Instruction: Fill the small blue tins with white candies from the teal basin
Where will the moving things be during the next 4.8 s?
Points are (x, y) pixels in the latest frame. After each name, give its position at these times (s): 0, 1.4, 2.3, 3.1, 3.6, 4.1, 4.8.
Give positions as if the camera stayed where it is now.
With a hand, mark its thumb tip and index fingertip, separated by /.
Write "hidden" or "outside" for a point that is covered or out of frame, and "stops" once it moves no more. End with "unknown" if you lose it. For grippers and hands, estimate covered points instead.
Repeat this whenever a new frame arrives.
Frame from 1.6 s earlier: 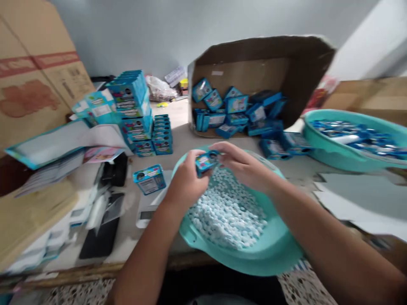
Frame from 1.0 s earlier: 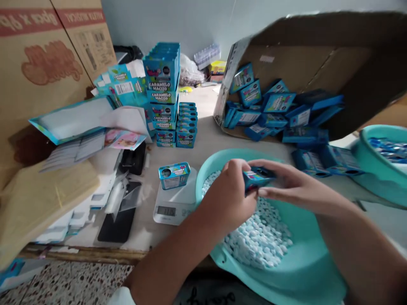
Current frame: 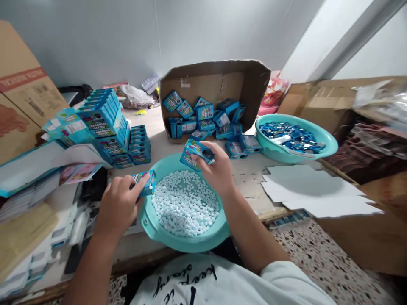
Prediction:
small blue candy tin: (196, 156) (200, 171) (204, 168) (198, 172) (194, 176) stops
small blue candy tin: (144, 183) (140, 197) (150, 194) (124, 189) stops
left hand: (136, 192)/(147, 175) (132, 202)/(147, 186) (139, 205)/(156, 188) (129, 193)/(119, 184) (119, 197)/(121, 187) (110, 200)/(115, 181) (109, 200)/(113, 180)
right hand: (194, 152)/(197, 144) (197, 170)/(198, 161) (200, 169)/(201, 161) (195, 172)/(196, 164) (191, 176)/(192, 168) stops

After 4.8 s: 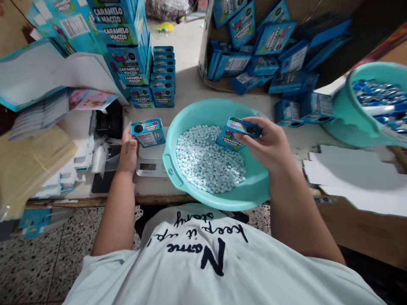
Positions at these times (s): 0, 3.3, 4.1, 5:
small blue candy tin: (238, 134) hidden (251, 135) (237, 116)
small blue candy tin: (148, 133) (180, 100) (187, 92) (185, 93)
left hand: (131, 141)/(133, 120) (175, 99)/(183, 97) (191, 90)/(190, 82) (123, 163)/(126, 158)

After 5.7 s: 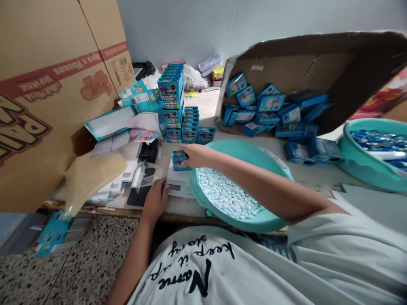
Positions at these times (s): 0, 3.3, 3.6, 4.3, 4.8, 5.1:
small blue candy tin: (299, 153) hidden hidden (287, 158) (281, 159) (281, 159)
small blue candy tin: (327, 150) (327, 150) (327, 150) (317, 154) (299, 159) (299, 159)
left hand: (167, 186)/(168, 179) (175, 210)/(173, 211) (174, 212)/(174, 214) (174, 214)/(174, 212) (160, 149)/(156, 143) (174, 139)/(172, 136)

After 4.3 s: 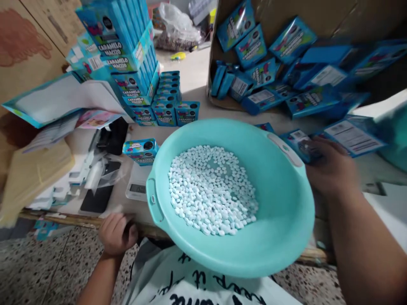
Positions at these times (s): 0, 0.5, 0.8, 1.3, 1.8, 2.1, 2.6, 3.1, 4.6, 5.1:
small blue candy tin: (351, 137) (329, 147) stops
left hand: (134, 223)/(135, 220) (93, 141)/(84, 132) (122, 123)/(122, 119) (118, 129)/(116, 118) (111, 125)/(107, 113) (110, 123)/(106, 114) (110, 123)/(112, 118) (109, 123)/(116, 121) (119, 126)/(120, 122) (109, 124)/(113, 120)
right hand: (289, 158)/(298, 145) (304, 139)/(306, 129) (192, 186)/(176, 177) (180, 186)/(175, 184) (178, 185)/(179, 187) (181, 185)/(180, 187) (182, 187)/(183, 189) (169, 153)/(168, 156) (184, 170)/(183, 173) (163, 142)/(163, 143)

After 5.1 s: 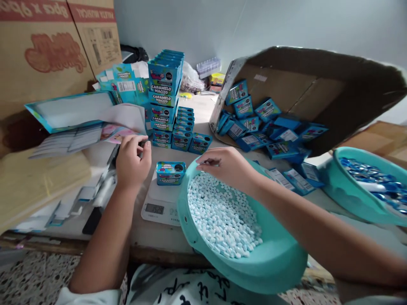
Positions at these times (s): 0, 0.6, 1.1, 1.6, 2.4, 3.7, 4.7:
small blue candy tin: (170, 173) (170, 173) (170, 173) (170, 173) (174, 171) (167, 171) (204, 140)
left hand: (147, 143)/(148, 139) (149, 143)/(151, 141) (151, 143)/(153, 142) (153, 145)/(154, 143) (181, 172)/(184, 164) (181, 177)/(176, 161) (208, 150)/(214, 132)
right hand: (196, 166)/(194, 167) (175, 162)/(175, 162) (176, 161)/(175, 162) (207, 198)/(206, 202) (209, 185)/(207, 189) (214, 211)/(201, 188) (216, 212)/(200, 187)

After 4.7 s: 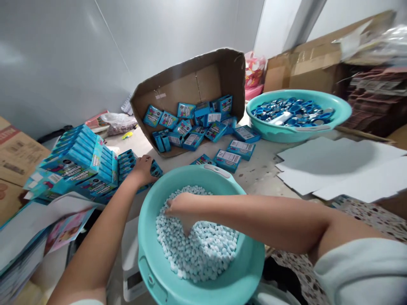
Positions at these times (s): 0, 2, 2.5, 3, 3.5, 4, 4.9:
small blue candy tin: (153, 170) hidden (142, 157) stops
small blue candy tin: (203, 161) (203, 161) (195, 169) (184, 181) (168, 196) (157, 190) (156, 197)
right hand: (190, 233)/(168, 218) (179, 228)/(171, 223) (185, 161)/(177, 161) unknown

